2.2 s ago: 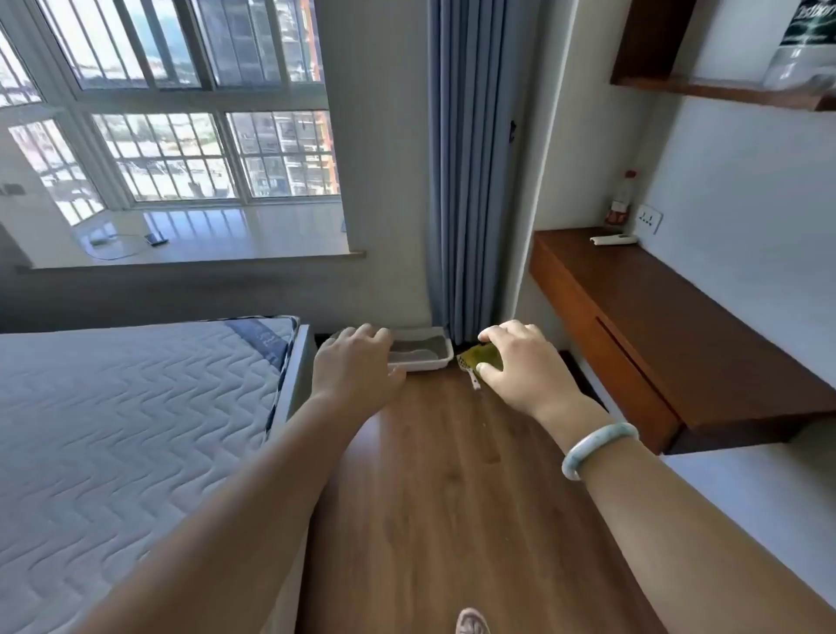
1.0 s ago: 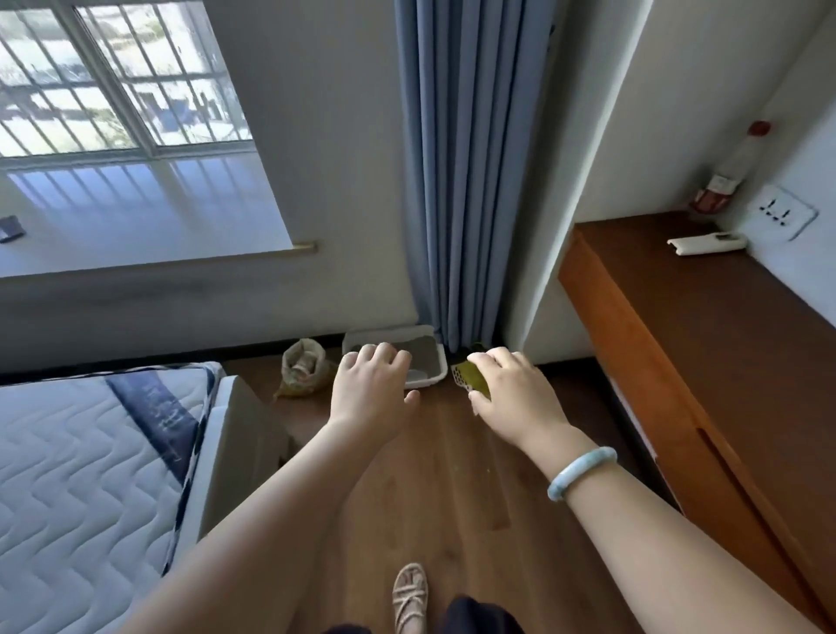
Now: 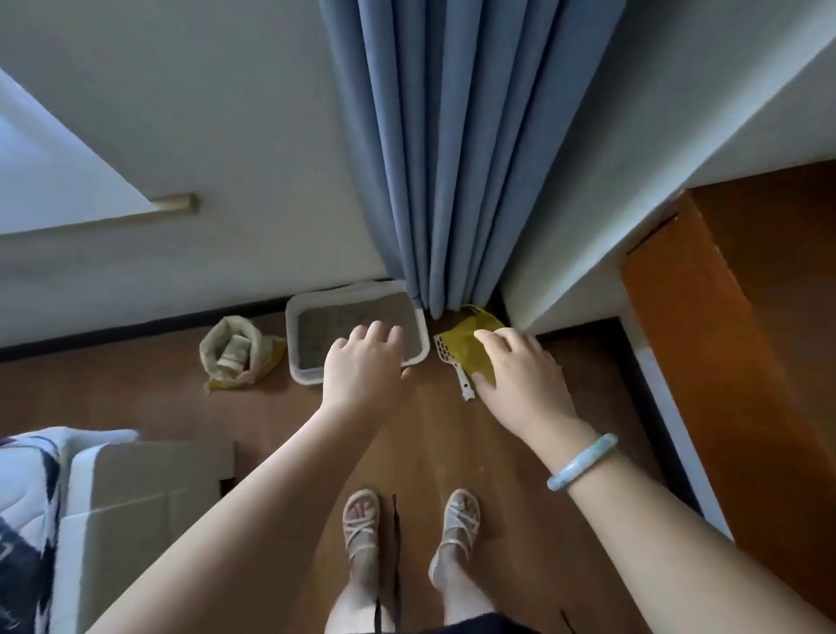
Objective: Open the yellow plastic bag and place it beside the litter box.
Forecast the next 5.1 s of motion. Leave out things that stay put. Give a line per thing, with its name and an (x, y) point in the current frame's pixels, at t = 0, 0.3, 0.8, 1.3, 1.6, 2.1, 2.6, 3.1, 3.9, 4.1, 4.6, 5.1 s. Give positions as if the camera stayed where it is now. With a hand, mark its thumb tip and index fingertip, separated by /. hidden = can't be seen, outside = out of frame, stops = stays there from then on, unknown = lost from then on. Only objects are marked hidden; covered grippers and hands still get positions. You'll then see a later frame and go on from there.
yellow plastic bag: (470, 337) (470, 337) (470, 337) (470, 337) (470, 337) (496, 349) (484, 352) (435, 401) (394, 411) (401, 421) (415, 406) (407, 410)
left hand: (413, 359)/(395, 335) (415, 356)/(406, 335) (436, 364)/(436, 340) (460, 366)/(459, 345) (471, 368)/(464, 350) (491, 357)/(484, 331) (470, 357)/(465, 338) (408, 377)/(420, 359) (372, 414)/(363, 386) (383, 406)/(382, 405) (403, 398)/(400, 388) (398, 401)/(405, 390)
right hand: (476, 368)/(476, 328) (458, 363)/(460, 337) (458, 368)/(464, 348) (465, 367)/(473, 353) (476, 370)/(485, 355) (502, 352)/(518, 336) (473, 376)/(462, 365) (427, 387)/(425, 371) (392, 419)/(390, 385) (393, 414)/(388, 383) (420, 406)/(419, 380) (405, 407)/(406, 380)

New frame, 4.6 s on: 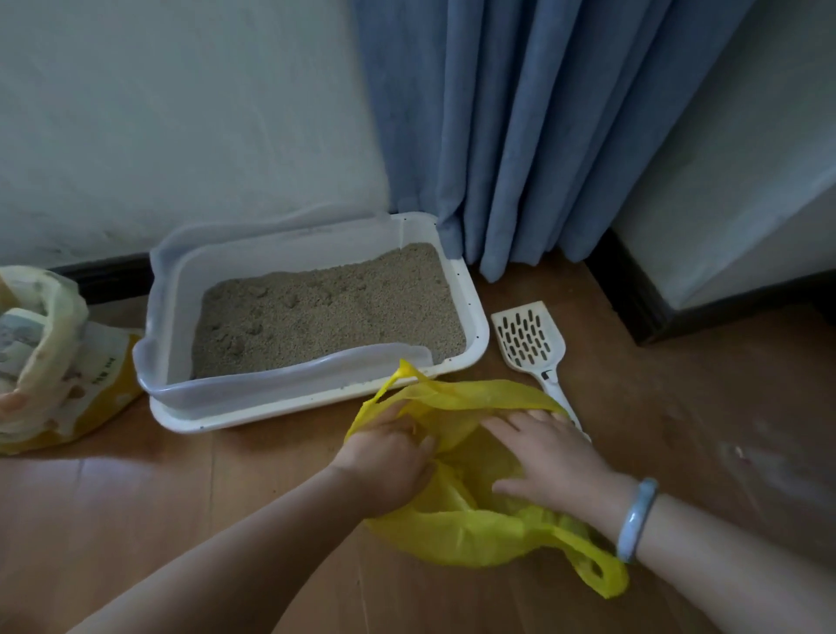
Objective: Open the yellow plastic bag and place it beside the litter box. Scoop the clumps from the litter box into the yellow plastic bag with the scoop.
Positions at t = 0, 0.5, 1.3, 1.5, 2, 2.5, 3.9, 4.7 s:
yellow plastic bag: (470, 477) (453, 490) (450, 473) (447, 461) (432, 464) (433, 474) (428, 462) (428, 462)
white slotted litter scoop: (538, 363) (538, 363) (538, 363) (538, 363) (538, 363) (538, 363) (543, 340) (347, 282)
left hand: (436, 456)/(424, 433) (427, 465)/(440, 434) (420, 499)/(430, 458) (417, 462)/(416, 433) (412, 460)/(403, 442) (415, 497)/(407, 431) (451, 348)/(439, 334) (317, 341)/(313, 332)
right hand: (483, 478)/(472, 408) (447, 483)/(441, 410) (464, 499)/(457, 407) (475, 505)/(465, 408) (463, 437)/(449, 414) (470, 482)/(463, 405) (557, 395)/(542, 371) (391, 327)/(389, 294)

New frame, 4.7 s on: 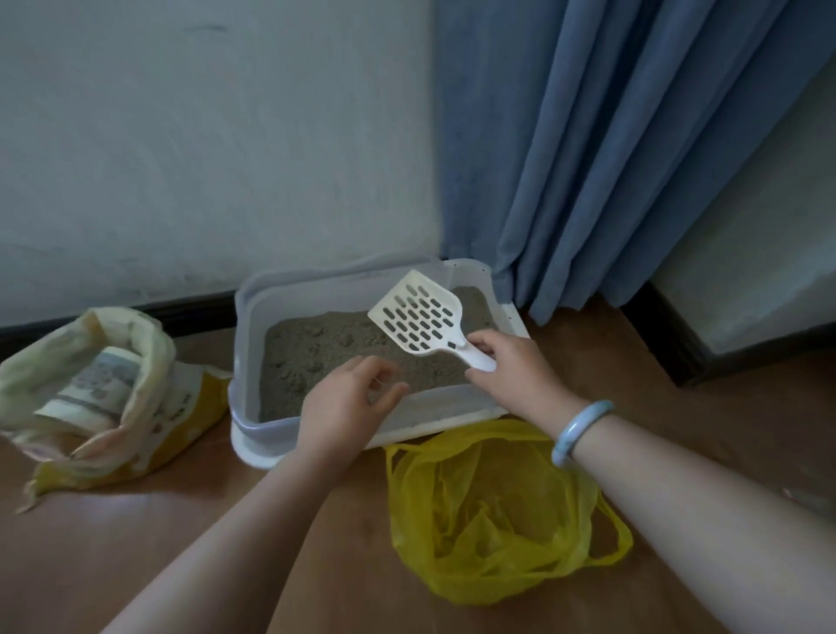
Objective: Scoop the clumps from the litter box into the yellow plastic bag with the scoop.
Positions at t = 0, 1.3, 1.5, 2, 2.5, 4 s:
white slotted litter scoop: (438, 329) (373, 340) (359, 348) (326, 361) (350, 350) (434, 345)
left hand: (403, 382)/(396, 373) (303, 367)/(254, 313) (305, 369)/(252, 311) (301, 374)/(251, 310) (302, 357)/(251, 310) (380, 372)/(368, 357)
right hand: (467, 370)/(463, 339) (387, 328)/(388, 327) (376, 331)/(377, 336) (343, 366)/(338, 359) (374, 366)/(375, 354) (460, 368)/(461, 358)

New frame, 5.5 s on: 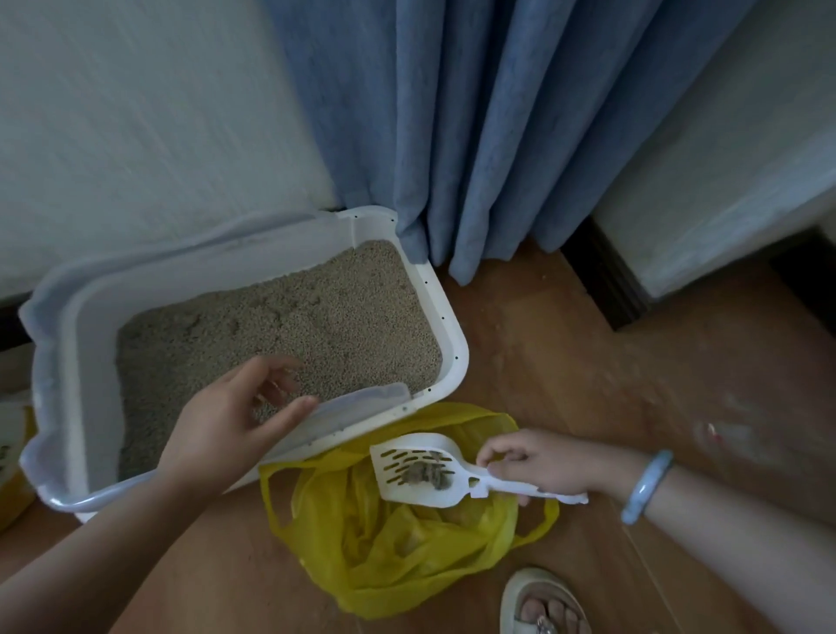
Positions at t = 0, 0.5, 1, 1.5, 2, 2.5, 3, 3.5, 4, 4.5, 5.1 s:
white slotted litter scoop: (448, 475) (448, 500) (462, 450) (385, 312) (356, 297) (274, 305) (208, 327) (202, 335) (232, 341) (232, 323) (184, 337)
left hand: (309, 407)/(306, 373) (312, 405)/(304, 370) (311, 408)/(301, 367) (282, 398)/(268, 357) (159, 382)/(113, 340) (139, 390)/(39, 339) (139, 389)/(40, 338) (135, 388)/(40, 339) stops
right hand: (483, 467)/(474, 469) (499, 503)/(486, 462) (508, 468)/(500, 460) (410, 338)/(412, 336) (379, 285)/(384, 289) (293, 299)/(299, 295) (228, 330)/(234, 319) (234, 348)/(231, 335) (264, 349)/(262, 334) (256, 323)/(265, 314) (216, 337)/(216, 325)

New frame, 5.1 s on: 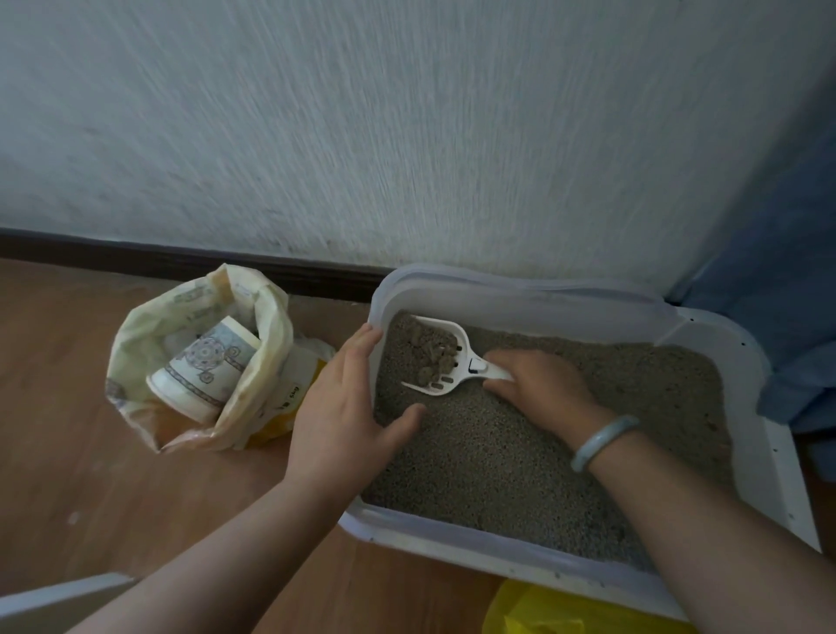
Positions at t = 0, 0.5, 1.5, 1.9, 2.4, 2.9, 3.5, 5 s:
white slotted litter scoop: (453, 361) (498, 384) (734, 542) outside outside outside outside (580, 500)
left hand: (423, 407)/(380, 325) (429, 405)/(382, 322) (627, 562)/(583, 442) (639, 591)/(589, 461) (604, 552)/(596, 481) (616, 554)/(618, 491) (605, 559)/(585, 458) (489, 507)/(435, 382)
right hand: (483, 378)/(482, 362) (531, 414)/(531, 394) outside/(779, 595) outside outside outside outside (608, 515)/(613, 515)

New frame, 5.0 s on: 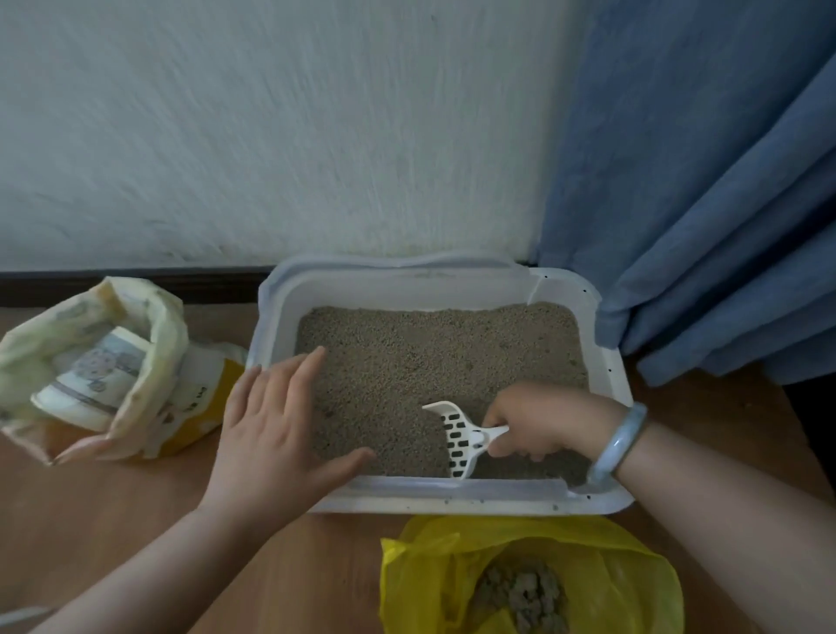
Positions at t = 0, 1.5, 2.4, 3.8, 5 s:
white slotted litter scoop: (468, 439) (407, 393) (345, 419) (403, 391) (356, 370)
left hand: (371, 449)/(320, 354) (312, 449)/(248, 346) (313, 452)/(247, 347) (308, 450)/(247, 347) (309, 446)/(244, 346)
right hand: (488, 446)/(496, 447) (436, 400)/(430, 380) (367, 442)/(369, 421) (428, 409)/(431, 390) (371, 384)/(374, 367)

